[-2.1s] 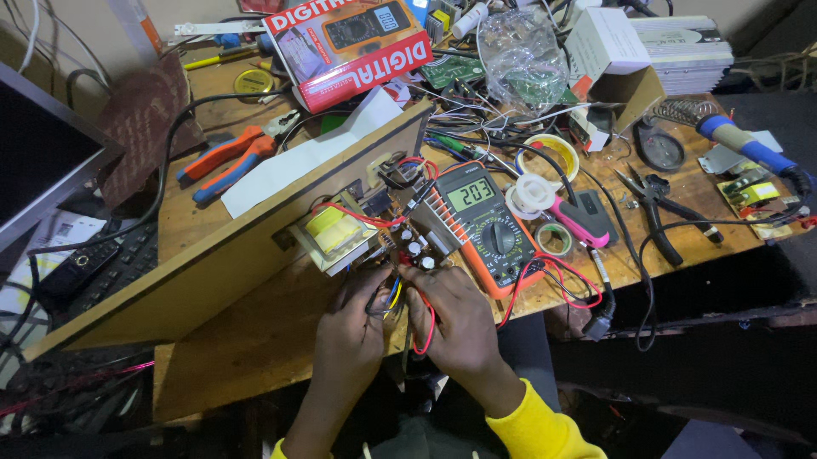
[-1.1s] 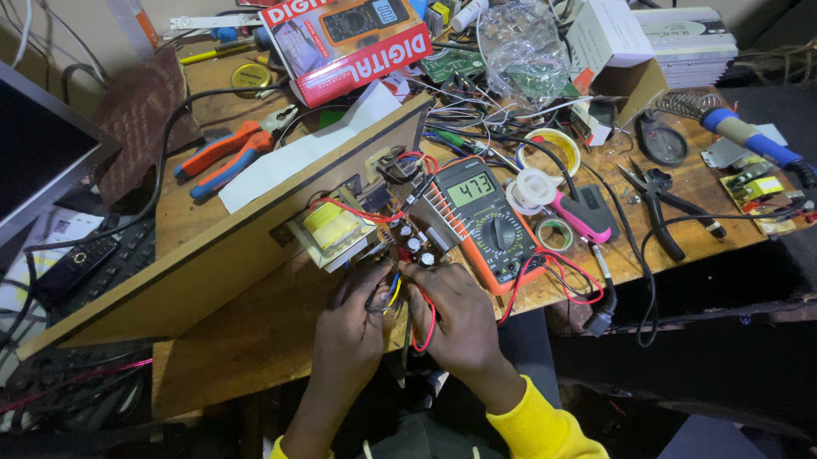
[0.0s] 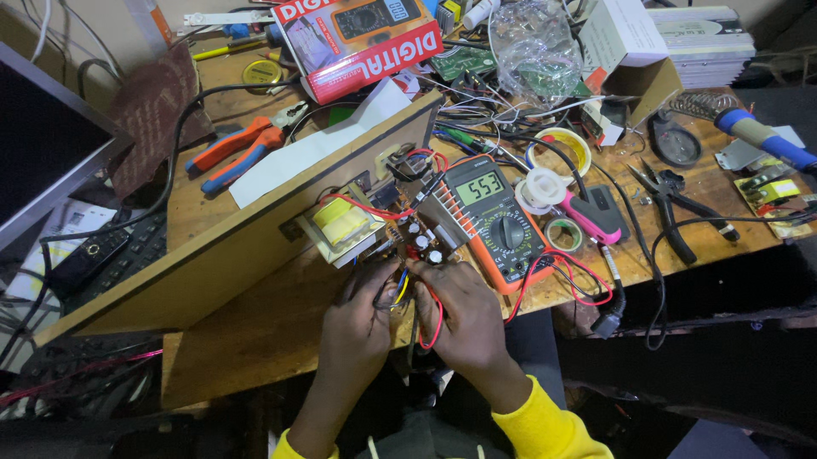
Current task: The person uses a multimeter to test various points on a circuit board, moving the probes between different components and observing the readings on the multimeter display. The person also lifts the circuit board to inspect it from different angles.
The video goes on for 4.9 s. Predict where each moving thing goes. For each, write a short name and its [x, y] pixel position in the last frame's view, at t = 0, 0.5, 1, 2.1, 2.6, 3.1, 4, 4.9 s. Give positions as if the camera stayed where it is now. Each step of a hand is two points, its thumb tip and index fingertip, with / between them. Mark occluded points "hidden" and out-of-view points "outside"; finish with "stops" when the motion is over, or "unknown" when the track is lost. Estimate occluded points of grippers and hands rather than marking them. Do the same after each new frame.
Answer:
black multimeter probe: [384, 286] [377, 296] [363, 301] [359, 306] [370, 301] stops
left hand: [387, 293]/[396, 260] [387, 292]/[393, 272] [375, 294]/[380, 273] [373, 294]/[376, 279] [383, 290]/[385, 267] stops
right hand: [416, 289]/[408, 267] [418, 289]/[409, 274] [441, 279]/[428, 274] [421, 275]/[419, 267] [424, 274]/[418, 261] stops

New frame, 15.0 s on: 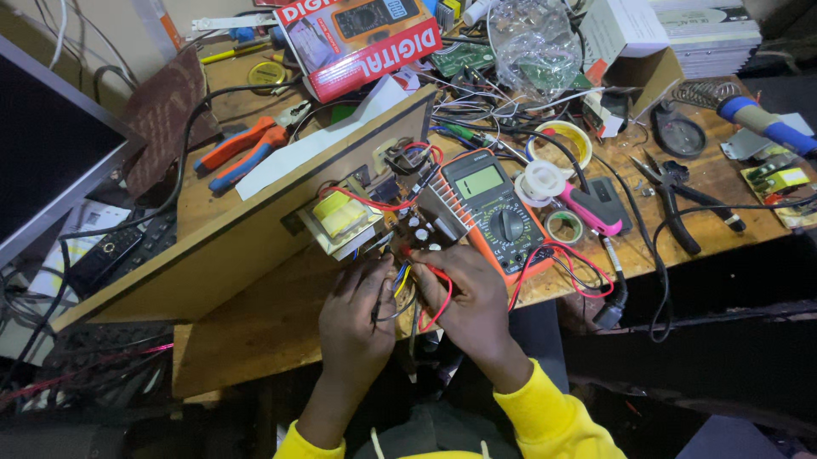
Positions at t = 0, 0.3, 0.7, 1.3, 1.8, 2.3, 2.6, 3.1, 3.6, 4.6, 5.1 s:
right hand: [418, 269]/[414, 257] [420, 269]/[418, 253] [420, 273]/[414, 258] [419, 273]/[413, 260] [421, 273]/[414, 256] [421, 291]/[411, 260] [420, 290]/[412, 261] [422, 288]/[414, 260] [426, 288]/[415, 259] [429, 285]/[417, 257] [432, 284]/[418, 258]

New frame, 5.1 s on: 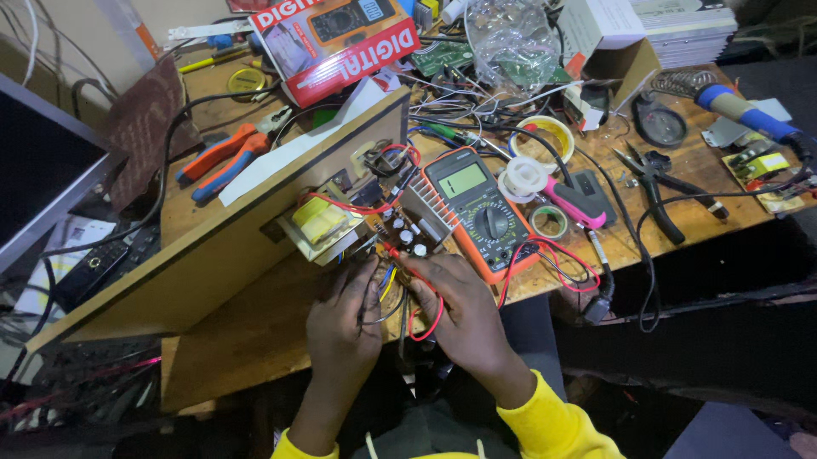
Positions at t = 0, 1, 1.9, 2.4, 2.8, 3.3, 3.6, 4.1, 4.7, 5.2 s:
red multimeter probe: [407, 266] [406, 265] [403, 265] [405, 267] [410, 267] [352, 370] [405, 279] [386, 281] stops
black multimeter probe: [365, 298] [365, 298] [364, 299] [364, 299] [360, 303] [307, 330] [321, 317] [342, 324] stops
left hand: [373, 285]/[376, 257] [373, 285]/[375, 258] [373, 285]/[375, 258] [372, 286]/[375, 258] [372, 287]/[374, 264] [328, 315]/[325, 297] [342, 306]/[345, 289] [350, 305]/[355, 281] stops
right hand: [416, 285]/[402, 260] [415, 284]/[403, 262] [417, 285]/[403, 263] [414, 285]/[402, 261] [419, 283]/[401, 262] [373, 381]/[357, 368] [418, 287]/[413, 274] [386, 293]/[376, 275] stops

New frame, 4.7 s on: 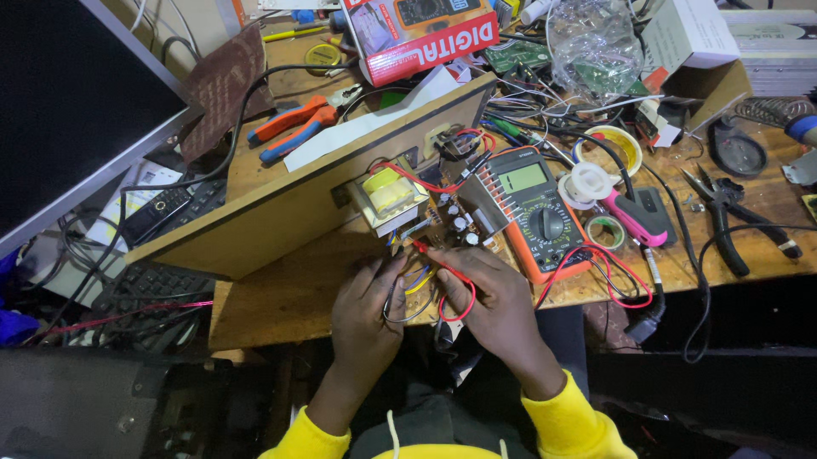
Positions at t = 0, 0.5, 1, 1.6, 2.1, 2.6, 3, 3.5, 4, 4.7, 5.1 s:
red multimeter probe: [435, 258] [436, 257] [437, 256] [436, 258] [437, 256] [437, 255] [439, 254] [439, 255] [438, 254] [454, 262] [444, 247]
right hand: [440, 274]/[428, 255] [443, 271]/[427, 253] [442, 270]/[428, 252] [442, 272]/[427, 253] [444, 271]/[429, 251] [442, 272]/[428, 251] [444, 270]/[430, 250] [445, 270]/[430, 250] [443, 270]/[427, 251] [451, 268]/[450, 265] [440, 255]/[437, 246]

